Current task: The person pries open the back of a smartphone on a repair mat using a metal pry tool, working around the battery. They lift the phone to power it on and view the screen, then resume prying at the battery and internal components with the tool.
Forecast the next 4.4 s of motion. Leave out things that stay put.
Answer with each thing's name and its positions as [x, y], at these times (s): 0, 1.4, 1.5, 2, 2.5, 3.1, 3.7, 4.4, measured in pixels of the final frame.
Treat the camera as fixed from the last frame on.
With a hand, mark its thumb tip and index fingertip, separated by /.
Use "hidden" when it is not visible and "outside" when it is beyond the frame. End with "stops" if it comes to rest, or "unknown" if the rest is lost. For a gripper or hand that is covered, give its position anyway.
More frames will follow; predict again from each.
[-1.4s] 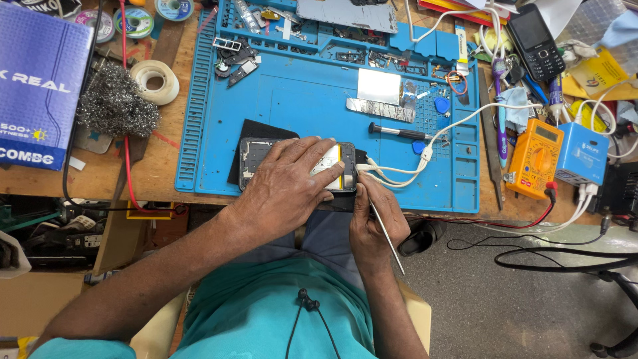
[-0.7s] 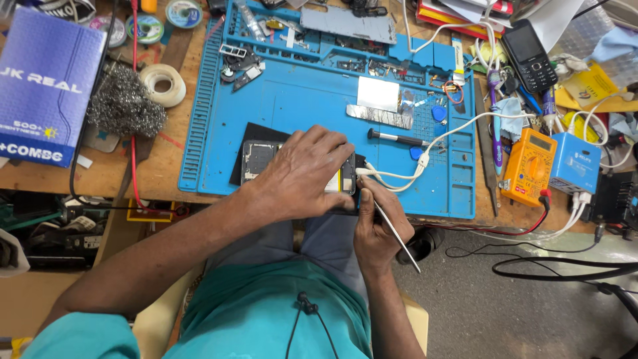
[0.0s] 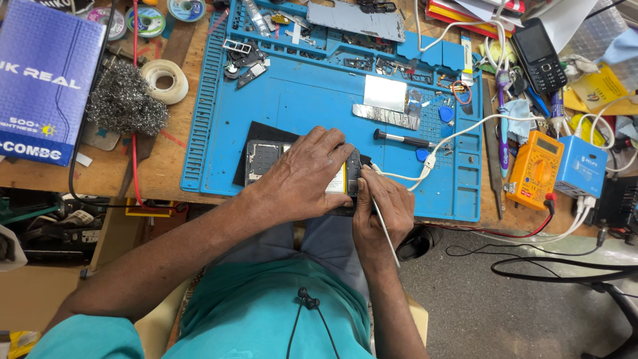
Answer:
thin metal pry tool: [382, 223] [380, 219] [378, 217] [383, 222] [383, 214] [422, 220] [438, 223] [416, 283]
left hand: [347, 208]/[349, 148] [343, 206]/[343, 155] [343, 206]/[345, 154] [343, 208]/[343, 153] [344, 208]/[344, 151] [365, 157]/[359, 153] [366, 134]/[356, 135] [316, 269]/[323, 246]
right hand: [359, 180]/[364, 170] [352, 178]/[361, 166] [352, 175]/[360, 163] [356, 180]/[365, 166] [353, 174]/[362, 159] [395, 188]/[394, 173] [412, 194]/[408, 180] [359, 275]/[356, 255]

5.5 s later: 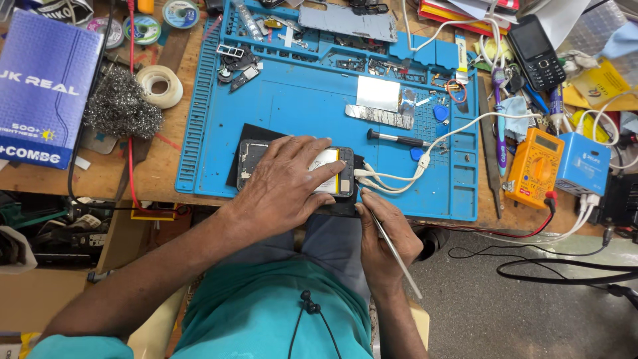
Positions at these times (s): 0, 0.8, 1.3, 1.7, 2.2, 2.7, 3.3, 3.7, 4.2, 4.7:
thin metal pry tool: [392, 249] [363, 223] [370, 216] [384, 199] [383, 202] [381, 201] [378, 205] [383, 208] [382, 201] [385, 198]
left hand: [330, 201]/[342, 161] [319, 201]/[332, 165] [317, 197]/[328, 161] [314, 197]/[328, 160] [316, 197]/[328, 161] [316, 197]/[327, 161] [316, 200]/[326, 163] [314, 200]/[327, 165] [315, 200]/[328, 164] [318, 205]/[331, 169]
right hand: [358, 206]/[366, 195] [342, 180]/[344, 170] [341, 173]/[344, 162] [338, 159]/[343, 153] [342, 161]/[346, 155] [337, 161]/[343, 152] [337, 164]/[341, 157] [343, 163]/[348, 153] [338, 162]/[342, 154] [339, 166]/[344, 158]

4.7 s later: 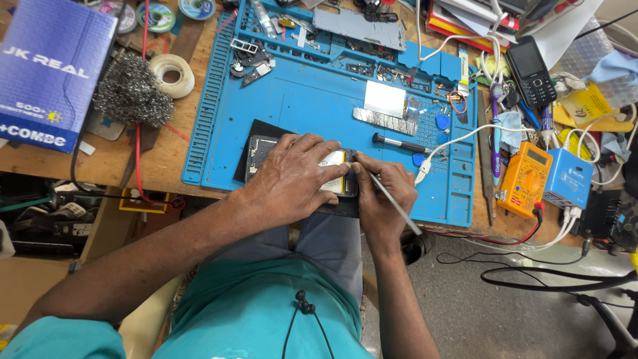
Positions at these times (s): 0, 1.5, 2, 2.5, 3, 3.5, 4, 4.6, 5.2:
black smartphone with exposed battery: [302, 166] [316, 173] [316, 173] [321, 171] [337, 160] [437, 12] [390, 14] outside outside
thin metal pry tool: [392, 199] [476, 230] [490, 235] [472, 193] stops
white multi-head charging cable: [425, 168] [425, 168] [425, 168] [425, 168] [425, 168] [425, 168] [425, 168] [425, 168] [433, 140]
left hand: [331, 203]/[345, 168] [369, 152]/[363, 149] [350, 208]/[334, 201] [279, 201]/[308, 161] [296, 157]/[295, 125] outside outside outside outside
right hand: [354, 166]/[359, 158] [466, 211]/[473, 204] [484, 213]/[480, 207] [484, 200]/[489, 179] [370, 176]/[363, 162] [442, 68]/[446, 32] [395, 54]/[390, 43] [405, 97]/[429, 68] outside

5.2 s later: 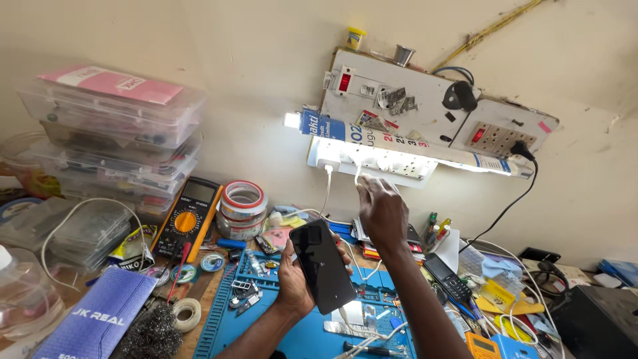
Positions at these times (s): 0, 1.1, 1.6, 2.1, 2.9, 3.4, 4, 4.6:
black smartphone with exposed battery: [322, 266] [322, 267] [341, 235] [360, 246] [557, 353] [554, 356] stops
white multi-head charging cable: [373, 339] [361, 338] [405, 339] [454, 339] outside outside stops
left hand: [287, 235]/[335, 238] [290, 240]/[337, 240] [298, 225]/[355, 216] [347, 224]/[378, 216] [591, 320]/outside [599, 332]/outside [599, 337]/outside [602, 341]/outside
right hand: [360, 186]/[365, 175] [349, 170]/[352, 155] unknown

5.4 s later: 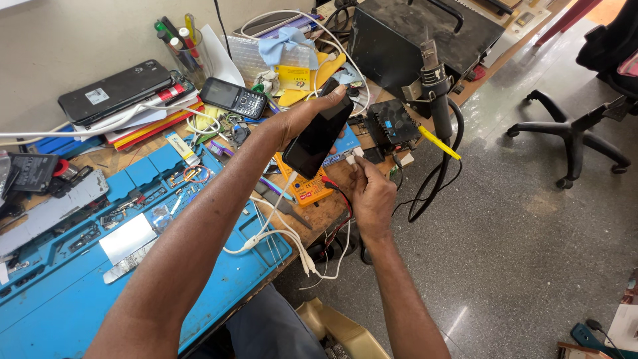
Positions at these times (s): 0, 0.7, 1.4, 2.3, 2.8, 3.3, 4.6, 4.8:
black smartphone with exposed battery: [318, 132] [318, 132] [146, 160] [94, 268] [88, 285] [89, 282] outside outside
white multi-head charging cable: [251, 242] [251, 242] [213, 308] stops
left hand: [342, 86]/[343, 125] [347, 91]/[346, 126] [35, 142]/[150, 109] outside/[87, 243] outside [23, 336]/[41, 311] outside outside
right hand: [355, 165]/[356, 158] [352, 163]/[359, 154] [404, 239]/[405, 234] [125, 340]/[128, 299] outside/[104, 326] outside/[103, 330] outside [92, 296]/[77, 289]

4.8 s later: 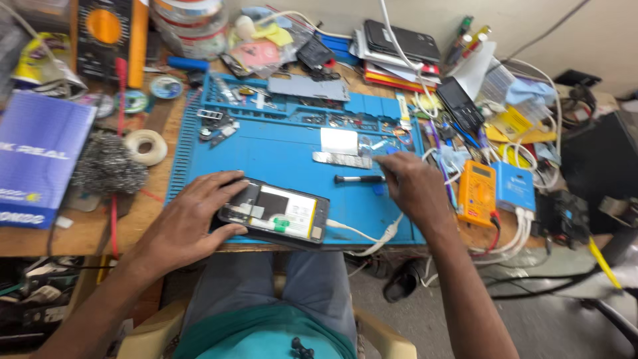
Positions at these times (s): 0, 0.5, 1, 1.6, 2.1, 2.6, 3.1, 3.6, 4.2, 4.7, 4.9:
thin metal pry tool: [430, 215] [430, 215] [449, 250] [384, 259] [288, 239] [276, 239] [270, 235] [271, 238] [277, 234] [266, 237] [272, 230]
left hand: [241, 230]/[241, 181] [250, 225]/[249, 175] [210, 274]/[220, 258] [230, 273]/[224, 265] [197, 235]/[180, 156] [191, 228]/[177, 155] [191, 228]/[181, 156] [191, 227]/[184, 160] [192, 228]/[184, 161] [192, 228]/[185, 165] [191, 230]/[185, 168]
right hand: [384, 168]/[378, 157] [448, 212]/[453, 206] [423, 244]/[433, 218] [296, 262]/[299, 259] [217, 220]/[213, 204] [204, 215]/[199, 201] [204, 211]/[200, 198] [204, 210]/[200, 197] [206, 211]/[204, 199] [203, 211]/[199, 199] [207, 211]/[204, 198]

